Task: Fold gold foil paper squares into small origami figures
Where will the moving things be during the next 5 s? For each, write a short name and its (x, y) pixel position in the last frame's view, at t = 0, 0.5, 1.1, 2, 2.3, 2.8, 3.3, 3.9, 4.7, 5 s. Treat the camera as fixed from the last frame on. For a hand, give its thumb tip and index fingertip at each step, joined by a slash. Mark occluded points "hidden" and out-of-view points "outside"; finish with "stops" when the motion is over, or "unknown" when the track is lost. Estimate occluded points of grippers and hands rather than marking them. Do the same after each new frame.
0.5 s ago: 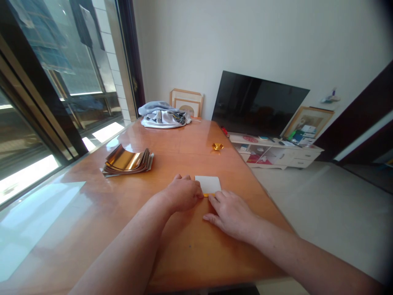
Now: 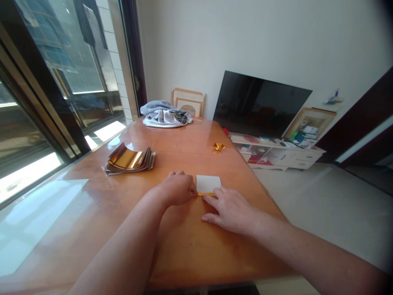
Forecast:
gold foil paper square with white back: (208, 185) (208, 185) (206, 186) (207, 185) (209, 185) (209, 185) (210, 185) (210, 185) (217, 178) (219, 176)
left hand: (193, 193)/(196, 198) (192, 192)/(197, 197) (200, 192)/(196, 191) (200, 193)/(195, 192) (200, 193)/(195, 192) (199, 194)/(194, 191) (198, 194)/(193, 191) (198, 193)/(197, 191) (205, 175)/(199, 172) (216, 182)/(206, 170)
right hand: (203, 217)/(205, 200) (200, 225)/(201, 201) (210, 197)/(214, 199) (213, 198)/(212, 194) (217, 198)/(217, 194) (221, 194)/(222, 192) unknown

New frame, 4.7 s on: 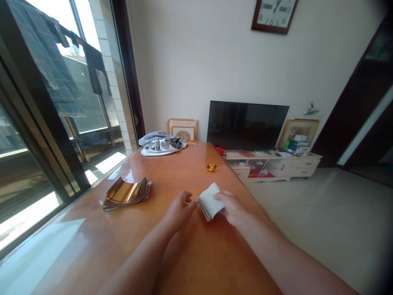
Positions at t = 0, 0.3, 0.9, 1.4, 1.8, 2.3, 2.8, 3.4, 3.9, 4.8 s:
gold foil paper square with white back: (211, 202) (211, 200) (206, 218) (205, 224) (204, 222) (197, 218) (196, 220) (201, 217) stops
left hand: (197, 201)/(193, 198) (207, 206)/(199, 195) (192, 215)/(193, 201) (192, 216)/(197, 215) (192, 219)/(197, 221) (189, 219)/(194, 223) (192, 218)/(192, 222) (190, 218)/(193, 215) (192, 215)/(194, 219) (203, 238)/(203, 229)
right hand: (214, 196)/(216, 195) (214, 197)/(215, 197) (219, 223)/(211, 207) (222, 227)/(217, 225) (217, 230)/(209, 226) (203, 219)/(202, 223) (200, 220)/(200, 218) (211, 212)/(214, 209) (210, 212)/(213, 213) (212, 220)/(213, 218)

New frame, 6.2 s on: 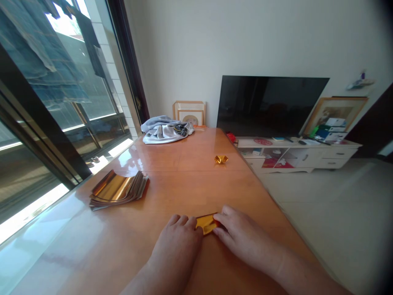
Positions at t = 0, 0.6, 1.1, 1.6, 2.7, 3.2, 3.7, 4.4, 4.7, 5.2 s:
left hand: (195, 239)/(201, 240) (199, 229)/(199, 235) (197, 221)/(198, 228) (198, 224)/(198, 227) (193, 235)/(199, 235) (193, 243)/(200, 237) (194, 243)/(199, 244) (194, 240)/(201, 238) (195, 241)/(202, 233) (198, 244)/(201, 237)
right hand: (217, 229)/(218, 232) (217, 225)/(219, 232) (223, 222)/(223, 220) (219, 222)/(217, 223) (220, 227)/(214, 222) (221, 227)/(215, 223) (221, 226)/(215, 222) (221, 226)/(215, 223) (222, 227)/(216, 222) (222, 227)/(215, 217)

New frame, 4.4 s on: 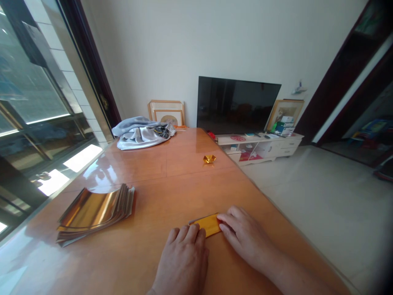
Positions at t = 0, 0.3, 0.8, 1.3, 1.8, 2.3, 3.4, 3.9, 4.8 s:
left hand: (203, 247)/(208, 242) (204, 247)/(208, 237) (208, 250)/(209, 241) (201, 227)/(201, 236) (193, 224)/(197, 211) (197, 224)/(199, 224) (199, 231)/(200, 235) (201, 232)/(201, 236) (201, 234)/(200, 240)
right hand: (225, 225)/(218, 223) (225, 225)/(218, 222) (226, 225)/(217, 218) (219, 218)/(221, 224) (220, 219)/(215, 211) (219, 220)/(217, 222) (220, 220)/(221, 219) (220, 221)/(219, 223) (223, 223)/(220, 222)

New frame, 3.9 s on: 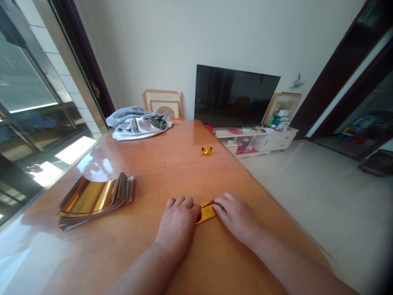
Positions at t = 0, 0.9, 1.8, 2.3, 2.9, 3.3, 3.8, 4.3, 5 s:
left hand: (198, 215)/(198, 219) (198, 217)/(197, 222) (203, 211)/(196, 217) (211, 214)/(198, 216) (204, 219)/(195, 216) (196, 220)/(196, 215) (191, 220)/(194, 217) (188, 220)/(196, 218) (199, 220)/(196, 213)
right hand: (217, 205)/(215, 208) (219, 207)/(216, 207) (215, 208)/(217, 211) (214, 211)/(218, 213) (213, 213)/(218, 212) (211, 217)/(217, 212) (207, 213)/(216, 212) (196, 222)/(211, 211) (207, 214)/(215, 215)

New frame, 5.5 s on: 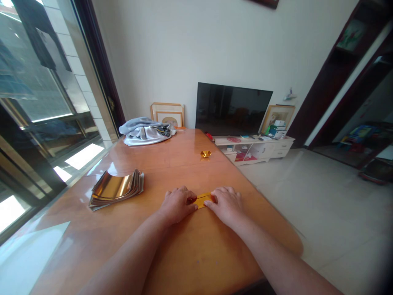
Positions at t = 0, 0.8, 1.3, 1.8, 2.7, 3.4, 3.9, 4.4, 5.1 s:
left hand: (196, 207)/(195, 202) (196, 206)/(198, 200) (196, 206)/(197, 200) (196, 206)/(195, 203) (197, 207)/(191, 208) (196, 208)/(188, 201) (194, 207)/(196, 209) (192, 201)/(195, 198) (190, 195)/(193, 189)
right hand: (207, 202)/(213, 200) (215, 199)/(215, 193) (218, 196)/(216, 192) (202, 206)/(201, 195) (205, 207)/(205, 193) (205, 208)/(205, 194) (206, 208)/(205, 193) (208, 205)/(205, 202) (199, 210)/(200, 206)

